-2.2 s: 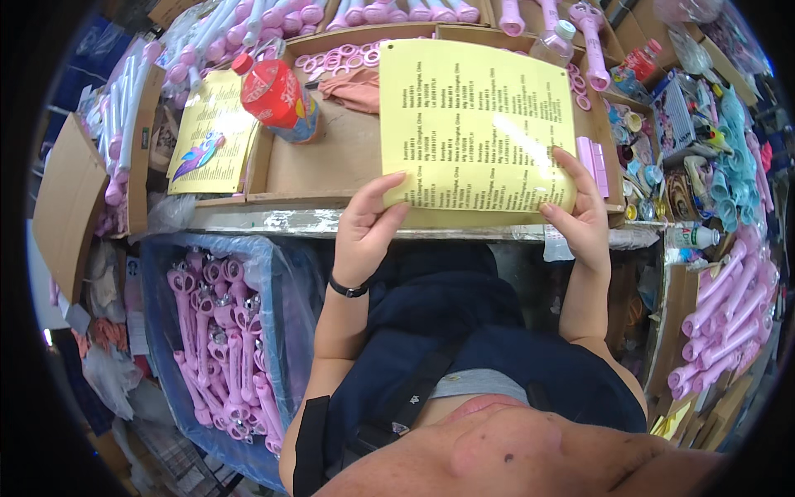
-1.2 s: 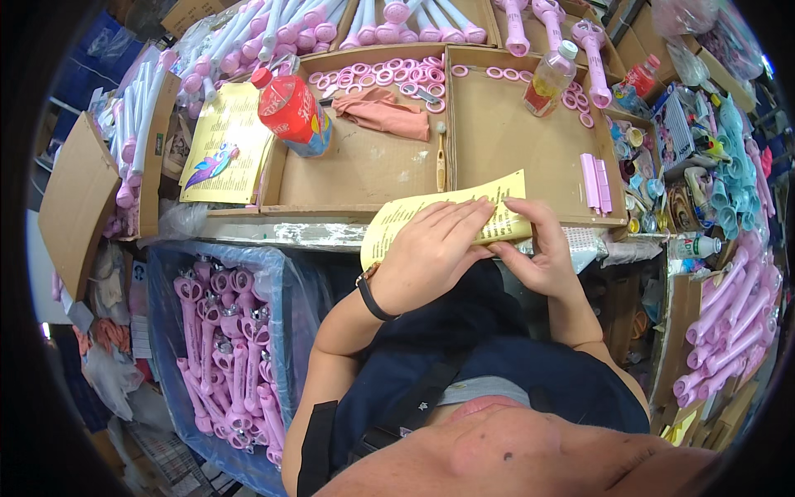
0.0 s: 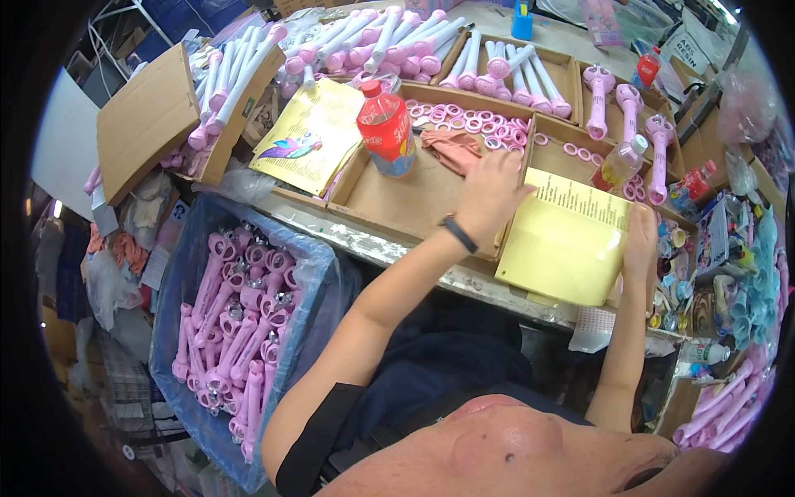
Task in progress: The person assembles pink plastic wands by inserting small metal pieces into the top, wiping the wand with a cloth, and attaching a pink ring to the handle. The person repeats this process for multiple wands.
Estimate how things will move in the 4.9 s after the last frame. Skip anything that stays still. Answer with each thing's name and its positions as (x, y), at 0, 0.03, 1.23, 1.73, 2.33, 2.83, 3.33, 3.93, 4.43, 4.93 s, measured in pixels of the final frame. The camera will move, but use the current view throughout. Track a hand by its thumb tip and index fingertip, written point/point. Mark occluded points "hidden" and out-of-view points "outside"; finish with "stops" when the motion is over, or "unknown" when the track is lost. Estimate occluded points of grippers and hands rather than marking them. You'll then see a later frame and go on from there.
clear bottle with white cap and yellow label: (619, 165) (619, 165) (631, 170) (622, 201) (619, 205) (606, 210) (613, 207) stops
salmon-colored cloth: (451, 149) (451, 149) (451, 149) (451, 149) (451, 149) (451, 149) (449, 149) (481, 168) (465, 206) (477, 224)
pink wand with silver crown: hidden hidden hidden hidden (232, 408) (259, 402) (249, 394) (317, 214) (434, 240) (441, 264)
left hand: (532, 209)/(522, 191) (548, 207)/(542, 179) (557, 286)/(570, 234) (559, 285)/(570, 232) (361, 293)/(369, 287) (257, 386)/(258, 397) (224, 407)/(227, 405) (370, 313)/(344, 259) (463, 319)/(439, 264) (437, 340)/(466, 287)
right hand: (630, 213)/(624, 214) (629, 205)/(623, 209) (612, 174)/(639, 162) (604, 207)/(635, 194) (615, 199)/(627, 189) (602, 208)/(615, 192) (468, 171)/(469, 158) (510, 137)/(491, 137) (476, 183)/(474, 180) (500, 204)/(485, 193)

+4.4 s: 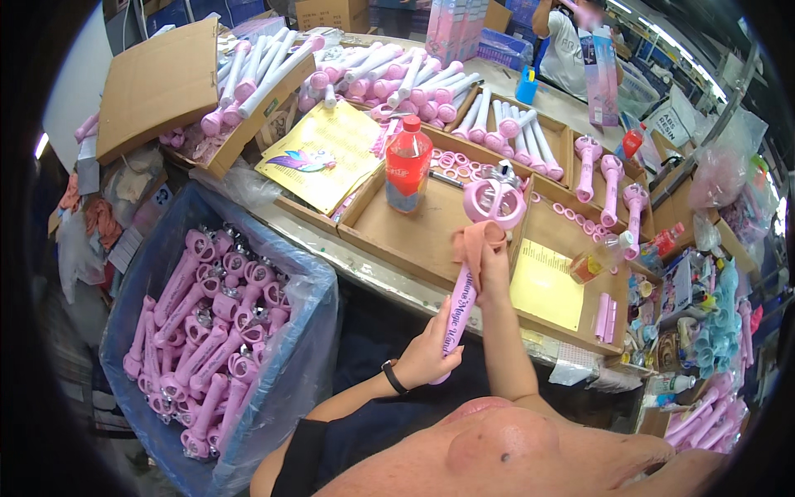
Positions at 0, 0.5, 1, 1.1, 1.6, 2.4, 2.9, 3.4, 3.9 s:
salmon-colored cloth: (476, 246) (491, 261) (488, 253) (448, 291) (441, 372) (448, 347) (452, 362) (449, 304) (426, 231)
pink wand with silver crown: (472, 267) (481, 288) (486, 265) (489, 246) (372, 299) (349, 319) (334, 308) (410, 310) (417, 310)
left hand: (460, 350)/(443, 296) (448, 364)/(471, 318) (411, 311)/(424, 303) (398, 312)/(416, 302) (368, 317)/(390, 275) (325, 328)/(338, 286) (305, 317)/(327, 272) (428, 303)/(419, 277) (432, 322)/(406, 293)
right hand: (487, 227)/(484, 224) (512, 246)/(497, 236) (504, 243)/(487, 231) (448, 279)/(444, 261) (436, 376)/(424, 352) (430, 353)/(446, 343) (438, 335)/(427, 345) (427, 286)/(455, 254) (439, 259)/(438, 231)

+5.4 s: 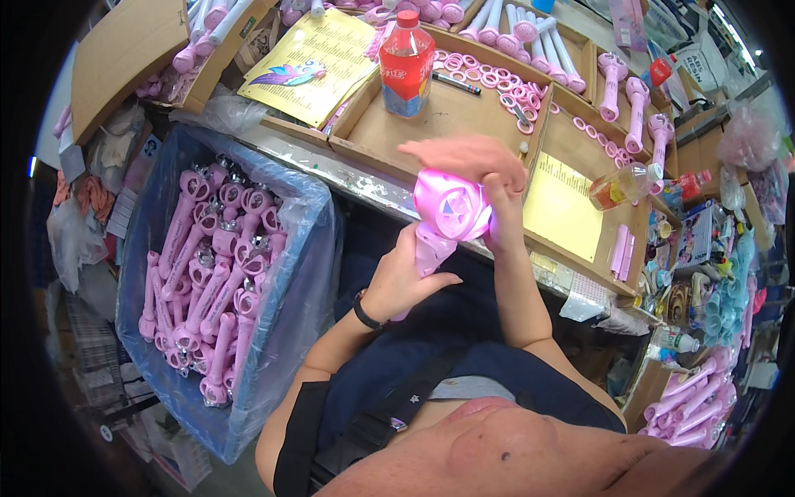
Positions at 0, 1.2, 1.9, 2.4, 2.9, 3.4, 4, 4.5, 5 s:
salmon-colored cloth: (472, 157) (537, 193) (489, 153) (433, 171) (546, 133) (516, 178) (432, 280) (427, 244) (426, 255)
pink wand with silver crown: (432, 246) (437, 243) (445, 244) (434, 252) (350, 237) (350, 224) (342, 208) (336, 201) (343, 203)
left hand: (451, 276)/(426, 224) (450, 268)/(435, 223) (469, 291)/(427, 218) (415, 282)/(454, 248) (329, 214)/(371, 250) (315, 192)/(370, 183) (286, 154)/(330, 139) (277, 164)/(295, 155) (285, 168)/(299, 159)
right hand: (488, 177)/(474, 157) (515, 208)/(490, 181) (521, 157)/(474, 143) (508, 168)/(442, 160) (518, 112)/(510, 117) (532, 166)/(530, 168) (424, 265)/(418, 261) (404, 286)/(425, 244) (403, 295)/(426, 253)

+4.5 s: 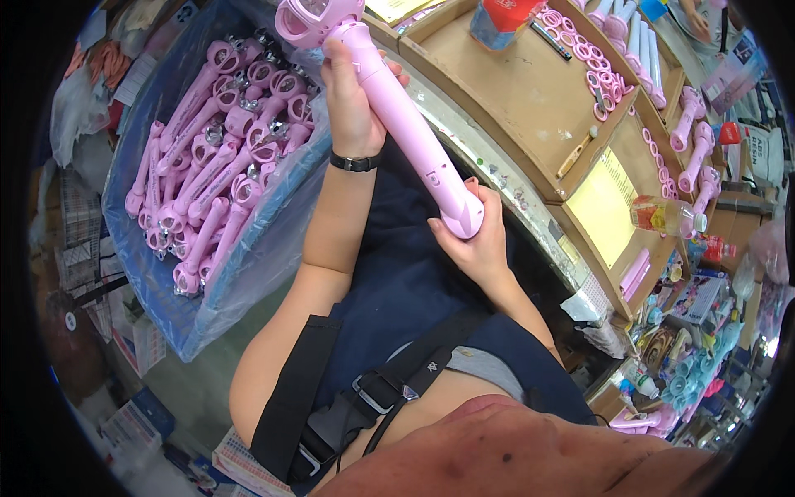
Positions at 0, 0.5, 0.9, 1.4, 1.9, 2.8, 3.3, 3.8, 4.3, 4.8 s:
salmon-colored cloth: (472, 186) (467, 197) (464, 203) (462, 201) (470, 265) (462, 254) (439, 235) (436, 243) (473, 268) (471, 267)
pink wand with silver crown: (391, 106) (399, 111) (392, 103) (406, 102) (425, 117) (425, 117) (456, 122) (435, 133) (469, 127) (465, 116)
left hand: (337, 43)/(358, 42) (345, 51)/(360, 49) (332, 69)/(367, 63) (353, 81)/(397, 72) (380, 96)/(426, 77) (434, 118)/(444, 98) (469, 149)/(459, 98) (379, 110)/(450, 64) (427, 41)/(415, 12) (382, 32)/(400, 12)
right hand: (432, 223)/(471, 186) (426, 232)/(468, 196) (425, 236)/(463, 202) (430, 235)/(463, 202) (445, 242)/(460, 211) (471, 243)/(448, 235) (436, 254)/(437, 229) (439, 265)/(434, 244) (509, 281)/(480, 281) (483, 273)/(467, 260)

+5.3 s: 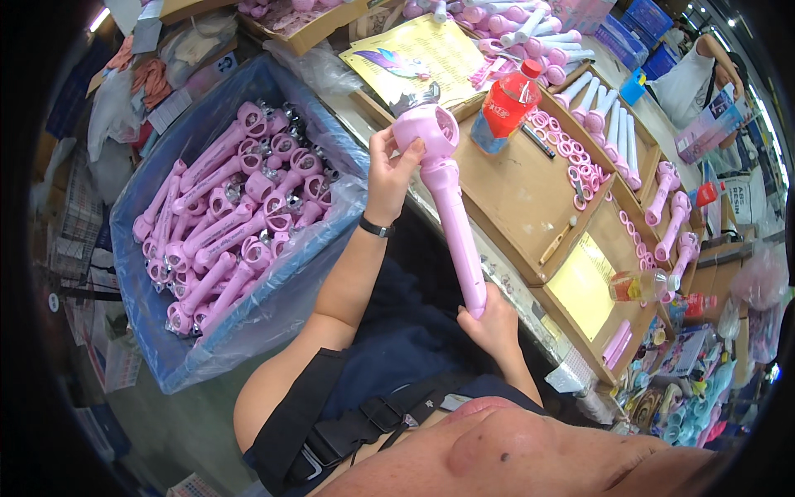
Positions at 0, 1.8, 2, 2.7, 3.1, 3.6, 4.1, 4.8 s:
pink wand with silver crown: (446, 199) hidden (409, 228) (412, 231) (408, 233) (398, 236) (451, 229) (445, 247)
right hand: (463, 310)/(479, 290) (576, 244)/(581, 238) (577, 244)/(581, 239) (579, 250)/(581, 245) (581, 248)/(582, 240) (608, 257)/(598, 267) (610, 299)/(619, 297) (521, 262)/(525, 263)

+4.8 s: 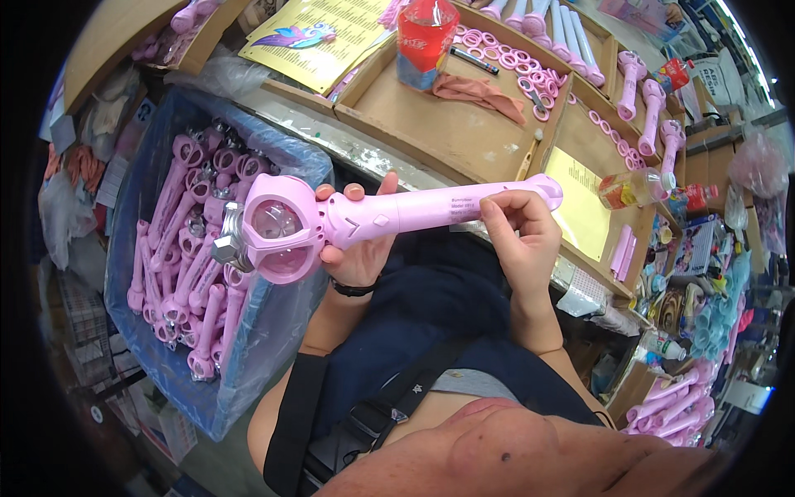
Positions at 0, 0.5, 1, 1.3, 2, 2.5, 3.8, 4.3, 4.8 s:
salmon-colored cloth: (479, 96) (479, 96) (479, 96) (479, 96) (479, 96) (479, 96) (479, 96) (454, 87) (456, 92)
pink wand with silver crown: (391, 215) (395, 216) (347, 203) (385, 113) (413, 113) (571, 67) (635, 91) (653, 90) (653, 90)
pink wand with silver crown: hidden hidden hidden hidden hidden hidden (198, 272) (198, 270) (181, 275)
left hand: (327, 264)/(322, 193) (330, 269)/(324, 198) (293, 232)/(340, 133) (394, 155)/(387, 114) (410, 169)/(438, 157) (394, 147)/(418, 148) (200, 242)/(209, 248) (194, 234)/(205, 240) (180, 244)/(180, 245)
right hand: (485, 203)/(490, 202) (474, 210)/(488, 202) (469, 257)/(470, 218) (424, 218)/(442, 195) (430, 246)/(443, 217) (517, 170)/(517, 159) (645, 81)/(648, 82) (464, 99)/(460, 87) (472, 107)/(468, 97)

